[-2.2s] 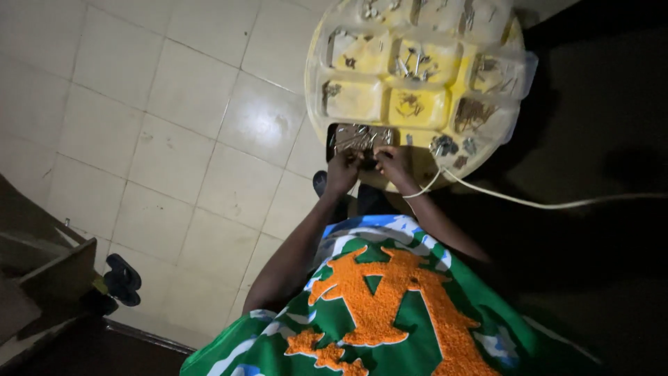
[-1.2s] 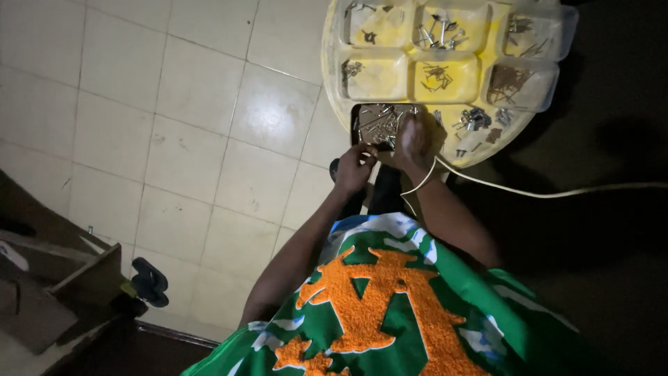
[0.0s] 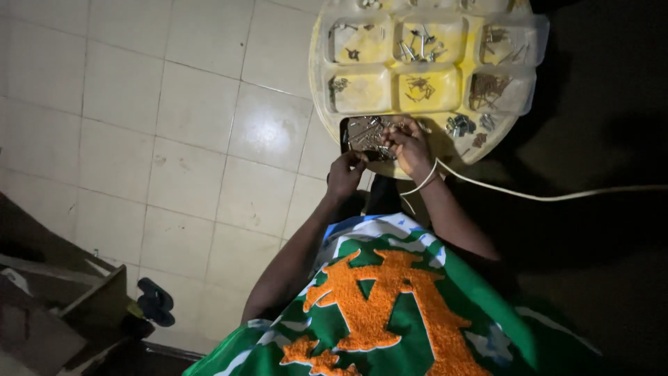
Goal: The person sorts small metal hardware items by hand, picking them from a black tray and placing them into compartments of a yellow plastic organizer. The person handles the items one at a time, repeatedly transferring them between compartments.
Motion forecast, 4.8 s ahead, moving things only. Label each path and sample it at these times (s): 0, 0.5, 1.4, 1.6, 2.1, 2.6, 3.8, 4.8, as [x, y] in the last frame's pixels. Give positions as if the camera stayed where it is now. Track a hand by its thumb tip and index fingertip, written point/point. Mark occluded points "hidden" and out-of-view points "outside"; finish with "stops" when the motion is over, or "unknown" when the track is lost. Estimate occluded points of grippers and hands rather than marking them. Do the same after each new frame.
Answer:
silver roofing nail: [390, 131] [413, 128] [449, 64] hidden hidden hidden hidden hidden
left hand: [364, 162]/[364, 158] [383, 158]/[383, 154] [435, 93]/[420, 77] [434, 92]/[422, 77] [387, 160]/[388, 154] [358, 171]/[356, 163] [369, 168]/[368, 160] [373, 163]/[371, 156]
right hand: [393, 134]/[397, 123] [423, 127]/[420, 122] [453, 54]/[460, 49] [450, 62]/[453, 55] [398, 139]/[399, 138] [386, 161]/[385, 149] [376, 163]/[380, 157] [392, 139]/[394, 132]

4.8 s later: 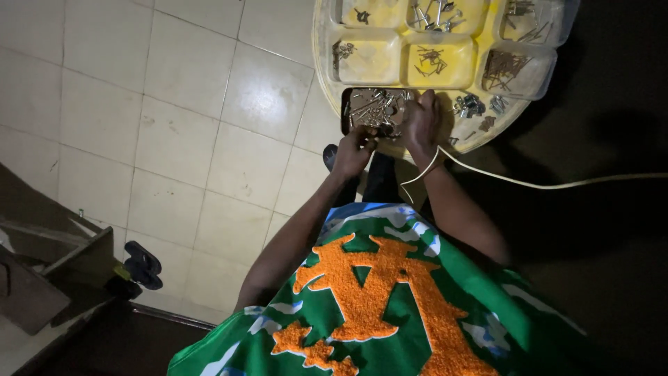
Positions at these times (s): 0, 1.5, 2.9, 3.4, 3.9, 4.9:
left hand: [375, 140]/[373, 131] [458, 81]/[452, 69] [369, 145]/[369, 138] [379, 142]/[378, 133] [378, 140]/[375, 133] [384, 140]/[383, 133]
right hand: [397, 114]/[401, 106] [479, 21]/[477, 31] [401, 138]/[401, 136] [407, 119]/[408, 111] [411, 114]/[410, 105] [417, 115]/[415, 110]

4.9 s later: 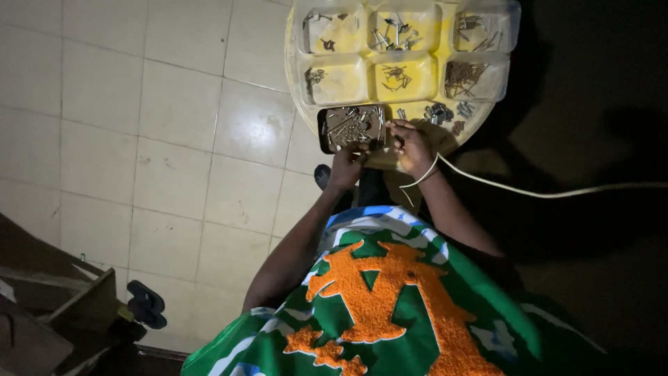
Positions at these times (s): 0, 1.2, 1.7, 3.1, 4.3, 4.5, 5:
silver roofing nail: [388, 127] [421, 81] [417, 62] hidden hidden hidden hidden
left hand: [367, 154]/[365, 148] [416, 92]/[411, 86] [412, 81]/[406, 76] [364, 162]/[364, 154] [370, 154]/[367, 147] stops
right hand: [395, 128]/[394, 124] [427, 73]/[426, 78] [422, 63]/[420, 63] [381, 155]/[380, 153] [393, 128]/[390, 122] [392, 126]/[391, 121] [400, 128]/[402, 106]

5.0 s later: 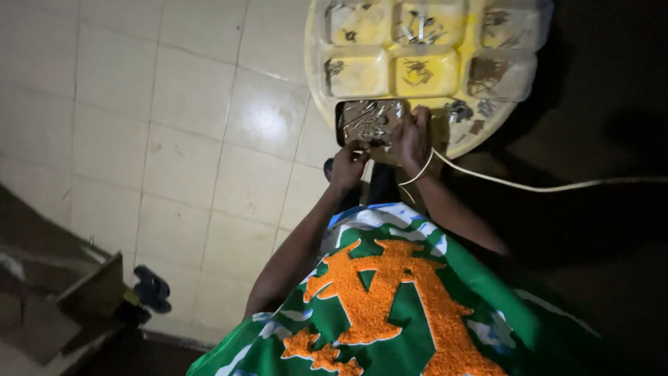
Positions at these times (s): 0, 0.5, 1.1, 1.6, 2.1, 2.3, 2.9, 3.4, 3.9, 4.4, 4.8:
left hand: [367, 154]/[365, 147] [388, 151]/[387, 146] [418, 149]/[417, 145] [502, 155]/[498, 148] [465, 152]/[461, 144] [421, 161]/[416, 153] [343, 177]/[343, 171] [352, 170]/[351, 161] [375, 167]/[374, 157] stops
right hand: [401, 128]/[403, 105] [414, 136]/[414, 134] [451, 129]/[450, 128] [502, 139]/[505, 139] [497, 137]/[503, 131] [457, 139]/[460, 135] [372, 167]/[370, 163] [386, 162]/[385, 155] [397, 134]/[396, 125] [404, 134]/[401, 123] [404, 127]/[407, 123]

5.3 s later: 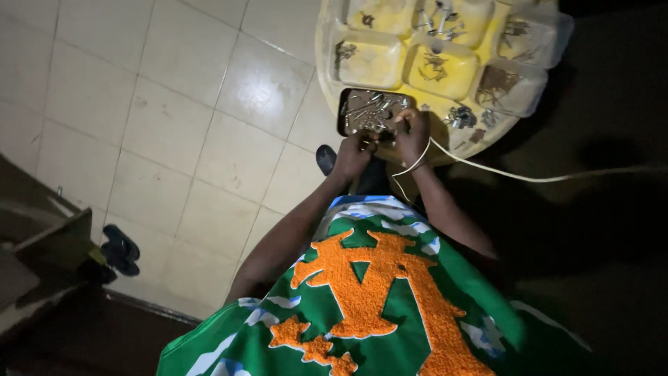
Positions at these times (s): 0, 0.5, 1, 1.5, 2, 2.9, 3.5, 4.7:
small dark screw: [398, 119] [400, 125] [406, 132] [384, 125] [440, 126] hidden hidden hidden
left hand: [374, 144]/[375, 137] [373, 145]/[372, 139] [382, 144]/[381, 138] [367, 139]/[365, 137] [423, 140]/[420, 136] [467, 130]/[460, 113] [398, 128]/[391, 111] [414, 114]/[409, 102]
right hand: [397, 118]/[400, 118] [405, 126]/[404, 121] [409, 130]/[409, 130] [385, 123]/[386, 122] [440, 125]/[442, 124] [495, 101]/[497, 97] [421, 130]/[416, 122] [456, 65]/[470, 53]

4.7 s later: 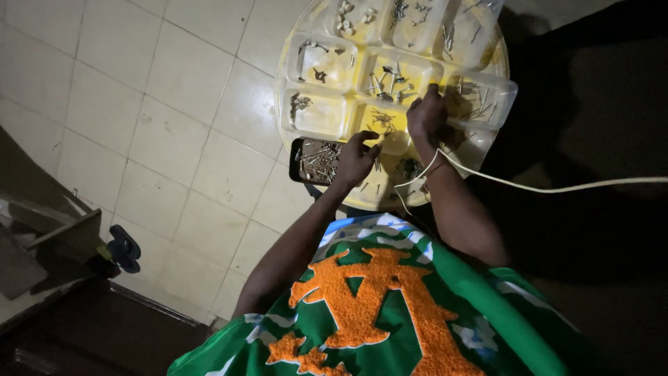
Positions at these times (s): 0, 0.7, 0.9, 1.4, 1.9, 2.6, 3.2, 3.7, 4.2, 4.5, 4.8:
left hand: [380, 147]/[375, 136] [377, 148]/[373, 138] [377, 149]/[374, 138] [376, 157]/[372, 145] [374, 157]/[369, 148] [369, 160]/[366, 150] [329, 169]/[329, 164] [319, 181]/[319, 172] [325, 176]/[323, 169] stops
right hand: [419, 100]/[430, 90] [419, 96]/[427, 91] [420, 95]/[428, 93] [419, 95]/[431, 92] [408, 118]/[426, 104] [404, 119]/[420, 104] [347, 157]/[348, 144] [339, 173]/[339, 162] [349, 169]/[350, 159] [359, 158]/[356, 146] [364, 147]/[358, 140]

